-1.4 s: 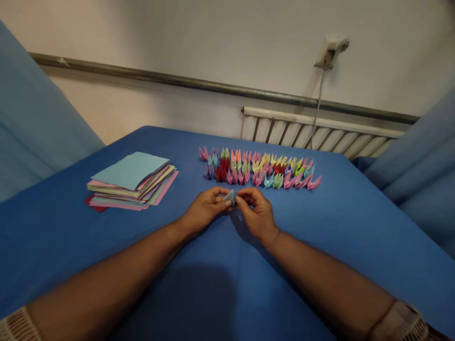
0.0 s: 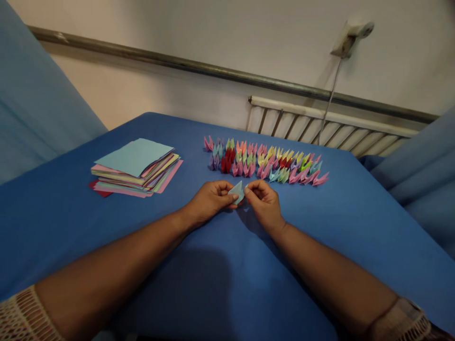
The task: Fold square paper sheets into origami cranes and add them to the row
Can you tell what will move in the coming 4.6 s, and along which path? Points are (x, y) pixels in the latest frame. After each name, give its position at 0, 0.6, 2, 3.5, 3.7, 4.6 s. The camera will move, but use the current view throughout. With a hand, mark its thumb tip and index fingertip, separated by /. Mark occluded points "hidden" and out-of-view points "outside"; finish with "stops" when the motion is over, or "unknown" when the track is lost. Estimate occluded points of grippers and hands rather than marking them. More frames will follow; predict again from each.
left hand: (243, 198)/(238, 196) (234, 194)/(237, 194) (241, 206)/(237, 211) (241, 193)/(241, 195) stops

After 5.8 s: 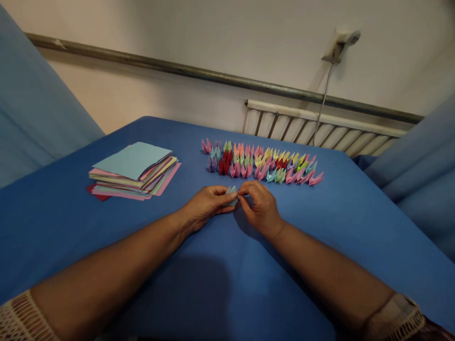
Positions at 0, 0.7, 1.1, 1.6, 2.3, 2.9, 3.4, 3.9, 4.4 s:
light blue origami crane: (232, 196) (231, 192) (231, 192) (232, 192) (230, 193) (227, 197) (227, 195) (231, 190) (236, 184)
left hand: (240, 196)/(237, 197) (238, 192)/(236, 194) (239, 193)/(237, 194) (240, 192)/(237, 194) (238, 190)/(235, 191) (236, 188)/(236, 187) (236, 189)/(235, 188) (237, 190)/(234, 191) (233, 185)/(235, 183)
right hand: (242, 196)/(237, 197) (241, 196)/(238, 195) (242, 195)/(239, 194) (241, 195)/(240, 196) (237, 198)/(238, 198) (234, 200)/(234, 202) (233, 200)/(233, 203) (236, 196)/(236, 199) (240, 189)/(241, 190)

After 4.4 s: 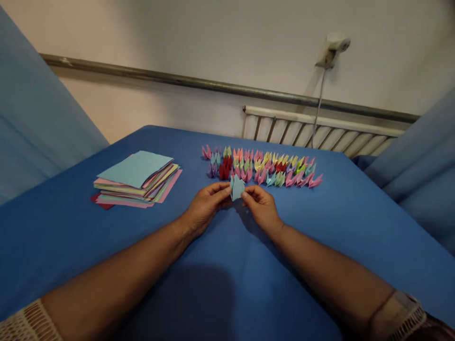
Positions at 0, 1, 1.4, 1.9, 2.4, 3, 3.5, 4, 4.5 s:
light blue origami crane: (237, 189) (238, 194) (235, 202) (235, 204) (234, 207) (235, 205) (234, 207) (233, 210) (230, 212)
left hand: (234, 190)/(236, 188) (238, 201)/(237, 195) (235, 205)/(237, 196) (230, 206)/(231, 205) (224, 209)/(224, 210) (227, 206)/(229, 206) (230, 194)/(233, 192) (235, 203)/(238, 202) (235, 199)/(234, 200)
right hand: (241, 194)/(242, 194) (240, 199)/(244, 194) (238, 204)/(240, 202) (242, 207)/(241, 206) (246, 210)/(243, 209) (242, 207)/(243, 206) (238, 209)/(241, 204) (237, 210)/(238, 209) (234, 211)/(235, 211)

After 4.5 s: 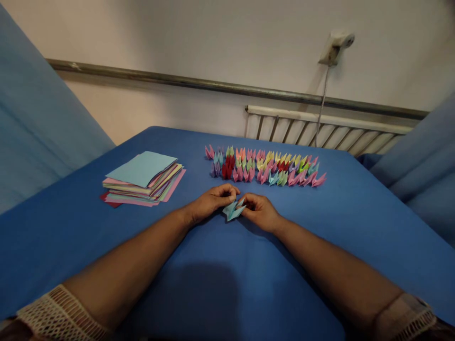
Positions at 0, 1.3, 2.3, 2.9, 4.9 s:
light blue origami crane: (233, 210) (237, 204) (237, 206) (208, 175) (206, 158)
light blue square paper sheet: (141, 169) (141, 169) (141, 169) (141, 169) (134, 162)
left hand: (238, 197)/(237, 199) (235, 205)/(234, 203) (234, 202)/(234, 205) (203, 171)/(203, 173) (150, 177)/(144, 183)
right hand: (237, 209)/(238, 210) (243, 204)/(244, 206) (243, 202)/(243, 208) (247, 193)/(244, 201) (242, 198)/(242, 204)

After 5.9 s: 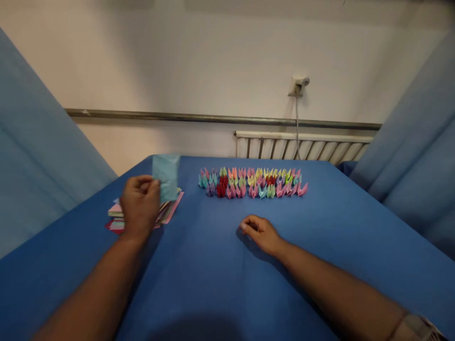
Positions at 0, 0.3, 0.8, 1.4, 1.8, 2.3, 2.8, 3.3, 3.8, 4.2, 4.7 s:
light blue square paper sheet: (166, 177) (244, 210) (244, 214) (242, 221) (247, 223) (242, 224) (241, 217) (242, 216) (240, 214) (240, 215) (239, 220)
left hand: (159, 183)/(154, 179) (231, 205)/(225, 201) (235, 218)/(234, 214) (222, 220)/(233, 202) (232, 253)/(246, 221) (226, 233)/(236, 228) (228, 223)/(226, 222) (230, 222)/(230, 214) (229, 221)/(230, 208) (229, 222)/(226, 210) (230, 223)/(226, 210)
right hand: (241, 225)/(241, 230) (263, 201)/(250, 204) (254, 209)/(251, 206) (251, 218)/(248, 214) (255, 220)/(253, 217) (254, 226)/(253, 205) (257, 228)/(258, 229) (253, 226)/(261, 214) (253, 228)/(258, 224) stops

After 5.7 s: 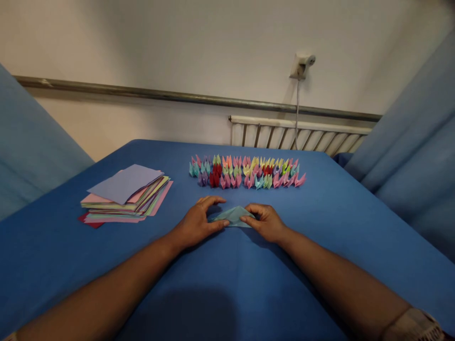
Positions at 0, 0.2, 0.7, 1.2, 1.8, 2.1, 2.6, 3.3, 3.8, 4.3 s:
light blue square paper sheet: (235, 217) (235, 216) (234, 213) (236, 204) (229, 203) (228, 202) (228, 204) (231, 203) (231, 202) (226, 201)
left hand: (227, 222)/(226, 206) (227, 219)/(223, 227) (226, 216)/(222, 224) (223, 209)/(220, 214) (219, 206)/(217, 206) (237, 231)/(239, 207) (233, 249)/(220, 215) (242, 247)/(237, 213) (241, 247)/(238, 214) (253, 228)/(245, 200)
right hand: (241, 218)/(242, 221) (240, 220)/(239, 218) (243, 215)/(245, 221) (247, 206)/(248, 206) (235, 228)/(230, 214) (234, 229)/(228, 215) (235, 229)/(228, 216) (255, 222)/(251, 220) (239, 228)/(236, 209) (238, 231)/(233, 209)

